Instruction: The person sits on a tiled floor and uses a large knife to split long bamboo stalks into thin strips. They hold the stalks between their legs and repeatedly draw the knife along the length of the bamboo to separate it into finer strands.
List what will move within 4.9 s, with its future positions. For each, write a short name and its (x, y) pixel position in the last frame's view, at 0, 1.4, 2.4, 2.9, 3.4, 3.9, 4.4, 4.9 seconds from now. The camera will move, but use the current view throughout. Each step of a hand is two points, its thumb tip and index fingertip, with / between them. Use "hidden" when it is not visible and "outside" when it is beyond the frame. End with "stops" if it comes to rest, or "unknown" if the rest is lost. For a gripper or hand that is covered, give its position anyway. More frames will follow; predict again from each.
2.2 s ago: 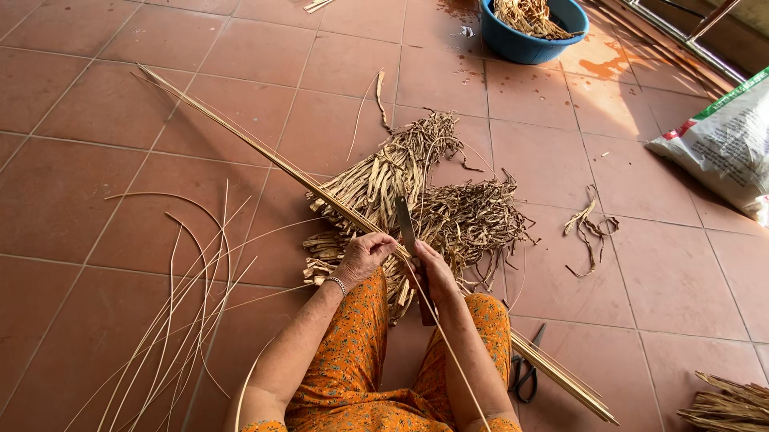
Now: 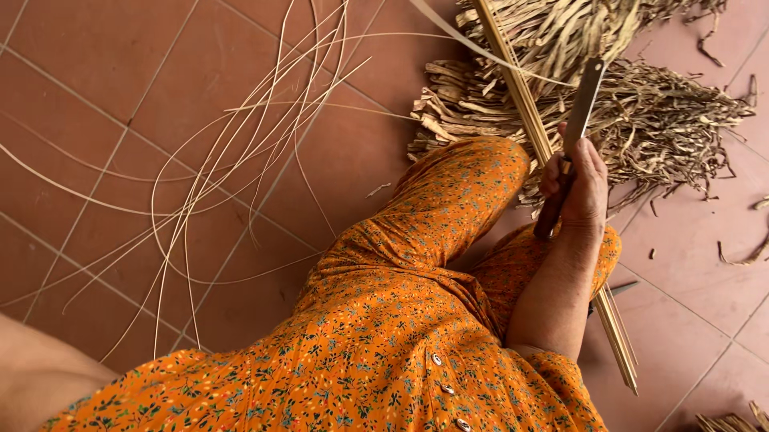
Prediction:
large knife with wooden handle: (571, 144) (570, 179) (610, 162) (548, 168) (585, 195) (501, 171) (586, 232) (592, 262)
thin bamboo strip: (451, 34) (68, 258) hidden hidden hidden hidden hidden hidden
long bamboo strip: hidden hidden hidden (545, 75) (318, 46) (362, 106) (363, 89) (367, 125)
left hand: outside (188, 139)/(174, 125) (545, 81)/(544, 90) outside/(488, 1) (280, 8)/(275, 17) (469, 159)/(480, 147) (461, 153)/(461, 146) (461, 176)/(457, 178)
right hand: (581, 137)/(562, 125) (598, 174)/(577, 156) (615, 177)/(596, 159) (564, 171)/(542, 147) (595, 196)/(576, 165) (506, 176)/(481, 155) (592, 237)/(574, 196) (593, 271)/(575, 225)

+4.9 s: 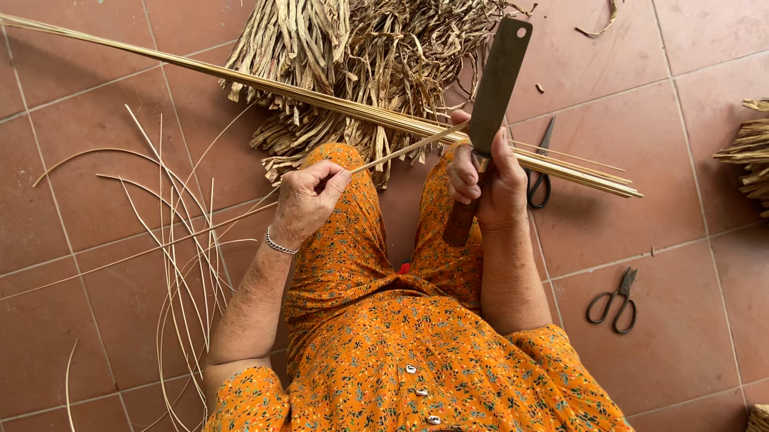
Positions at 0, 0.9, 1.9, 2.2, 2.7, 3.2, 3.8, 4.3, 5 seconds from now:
large knife with wooden handle: (485, 130) (537, 163) (513, 120) stops
large black scissors: (540, 168) (540, 168) (540, 168) (548, 151) (565, 187) (511, 143) (505, 142) (577, 139) (556, 191)
long bamboo strip: (222, 223) (237, 211) (256, 144) (260, 132) (234, 132) (238, 158) (233, 152) (216, 147) (239, 111)
left hand: (347, 173)/(348, 177) (368, 156)/(366, 160) (367, 102)/(367, 105) (399, 81)/(395, 88) (410, 64)/(405, 69) (433, 94)/(429, 97) (436, 104)/(433, 109) (422, 95)/(427, 94) (424, 71)/(417, 76)
right hand: (508, 130)/(458, 112) (537, 146)/(559, 125) (542, 155)/(566, 145) (539, 160)/(563, 149) (572, 181)/(550, 179) (532, 173)/(498, 125) (496, 153)/(484, 146) (539, 139)/(565, 124) (535, 189)/(560, 177)

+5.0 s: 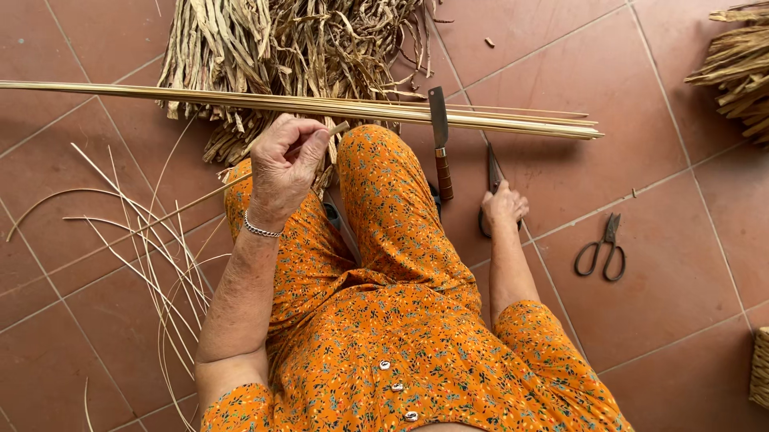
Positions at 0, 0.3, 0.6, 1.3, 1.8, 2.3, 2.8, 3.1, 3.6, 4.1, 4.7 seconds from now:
large knife with wooden handle: (441, 144) (441, 144) (452, 123) (356, 199) (348, 198) (352, 198) (348, 205) (348, 208) (345, 206) (344, 201) (350, 192)
long bamboo strip: (174, 212) (174, 207) (150, 211) (133, 239) (131, 227) (133, 224) (134, 226) (134, 230) (130, 236) (123, 226) (139, 233)
left hand: (328, 135)/(326, 136) (335, 133)/(331, 139) (324, 132)/(321, 134) (338, 191)/(334, 191) (338, 193)/(334, 191) (341, 194)/(332, 192) (339, 196)/(331, 196) (342, 199)/(330, 198) (348, 196)/(333, 195) (347, 193)/(331, 192) (332, 197)/(322, 197)
right hand: (480, 184)/(501, 169) (426, 145)/(468, 101) (441, 125)/(472, 86) (403, 193)/(358, 171) (393, 199)/(352, 181) (398, 201)/(353, 184) (392, 211)/(350, 186) (395, 212)/(349, 191) (394, 212)/(349, 187) (395, 211)/(349, 183) (400, 187)/(337, 184)

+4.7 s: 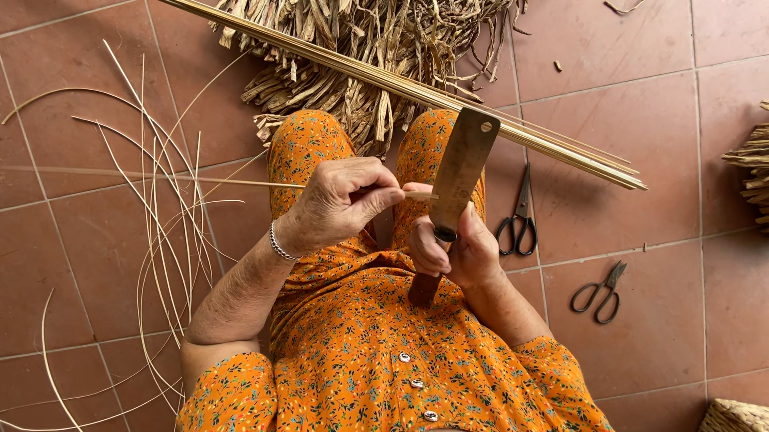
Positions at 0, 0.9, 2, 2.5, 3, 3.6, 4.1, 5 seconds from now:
large knife with wooden handle: (451, 204) (449, 200) (441, 200) (454, 198) (422, 205) (544, 176) (537, 169) (438, 160)
long bamboo strip: (216, 180) (228, 184) (251, 186) (269, 183) (280, 193) (247, 179) (264, 187) (294, 184)
left hand: (404, 196)/(393, 192) (390, 196)/(382, 194) (386, 203)/(380, 201) (373, 199)/(368, 186) (384, 204)/(380, 200) (354, 161)/(354, 151) (363, 174)/(364, 163) (501, 135)/(505, 122)
right hand: (475, 206)/(410, 184) (473, 204)/(404, 183) (459, 212)/(401, 195) (475, 200)/(407, 179) (451, 211)/(400, 193) (577, 181)/(521, 128) (577, 173)/(516, 122) (464, 159)/(441, 160)

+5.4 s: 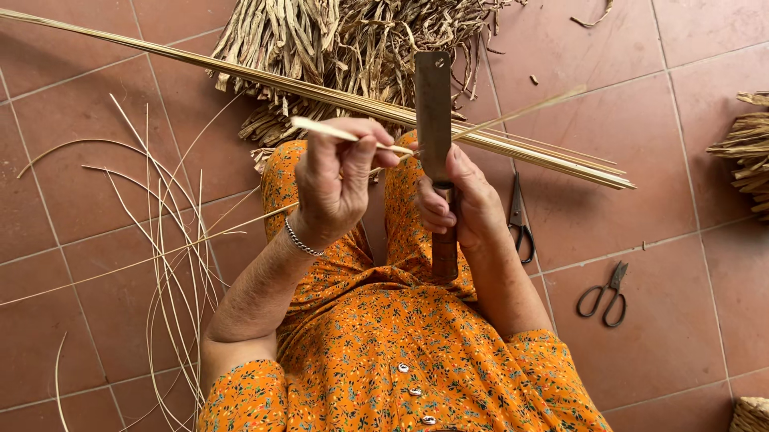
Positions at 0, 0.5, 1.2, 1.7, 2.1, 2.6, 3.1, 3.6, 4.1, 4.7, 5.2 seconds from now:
large knife with wooden handle: (439, 166) (458, 162) (540, 151) (523, 149) (377, 212) (421, 184) (417, 198) (415, 197) (412, 207) (413, 181) (453, 164)
long bamboo strip: (282, 210) (313, 193) (327, 180) (332, 173) (368, 166) (380, 168) (392, 184) (394, 184) (416, 168) (410, 157) (345, 179)
left hand: (367, 138)/(367, 130) (170, 144)/(176, 136) outside/(23, 182) (30, 131)/(71, 107) (330, 38)/outside (377, 173)/(375, 175) (388, 189)/(391, 188) (392, 189)/(391, 190) (459, 174)/(444, 139) (423, 134)/(414, 131) (196, 132)/(236, 132)
right hand: (460, 150)/(419, 144) (481, 138)/(438, 137) (566, 128)/(530, 123) (553, 135)/(497, 116) (383, 171)/(356, 177) (441, 163)/(393, 159) (434, 178)/(391, 178) (432, 184)/(395, 179) (421, 179)/(405, 194) (426, 161)/(405, 166) (471, 142)/(435, 148)

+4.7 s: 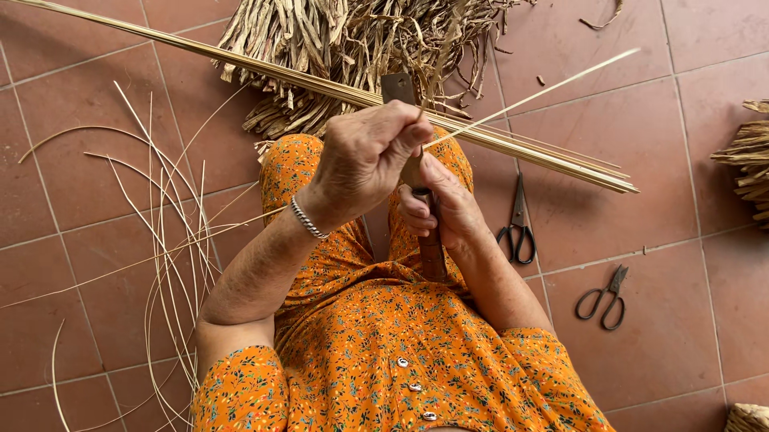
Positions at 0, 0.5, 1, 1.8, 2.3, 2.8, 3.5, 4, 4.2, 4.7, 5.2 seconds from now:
large knife with wooden handle: (417, 178) (457, 162) (527, 152) (386, 190) (400, 181) (413, 163) (512, 143) (550, 140) (553, 142) (420, 170) (400, 185)
long bamboo strip: (415, 152) (349, 173) (368, 163) (407, 135) (441, 123) (366, 150) (366, 154) (379, 147) (382, 145) (408, 132) (429, 122)
left hand: (430, 129)/(421, 126) (201, 116)/(241, 119) outside/(45, 147) (223, 63)/(286, 65) (446, 122)/(432, 109) (326, 92)/(322, 99) (108, 118)/(106, 128) (3, 158)/(36, 151) outside/(46, 159) (86, 54)/(76, 46) (442, 137)/(417, 108)
right hand: (430, 158)/(409, 162) (476, 141)/(439, 145) (552, 130)/(515, 132) (400, 159)/(365, 162) (406, 155)/(402, 171) (428, 142)/(394, 139) (537, 118)/(496, 114) (579, 119)/(543, 113) (583, 120)/(547, 113) (441, 144)/(393, 142) (399, 153)/(396, 167)

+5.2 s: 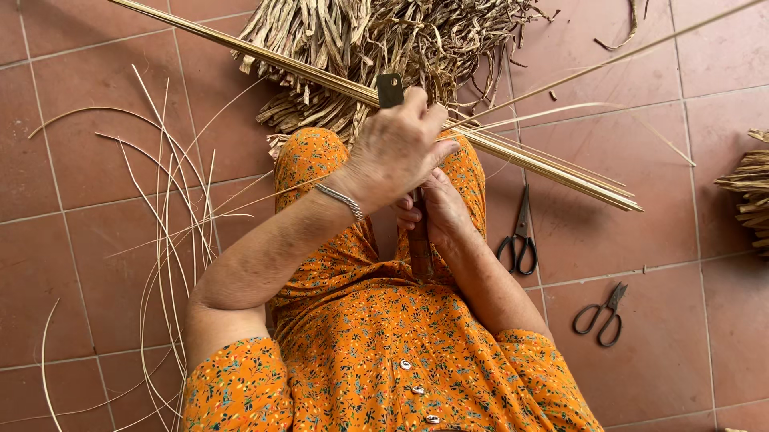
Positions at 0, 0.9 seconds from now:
large knife with wooden handle: (411, 192) (427, 164)
long bamboo strip: (445, 132) (407, 144)
left hand: (457, 148)/(435, 118) (358, 116)/(363, 121)
right hand: (413, 160)/(408, 173) (444, 148)/(414, 144)

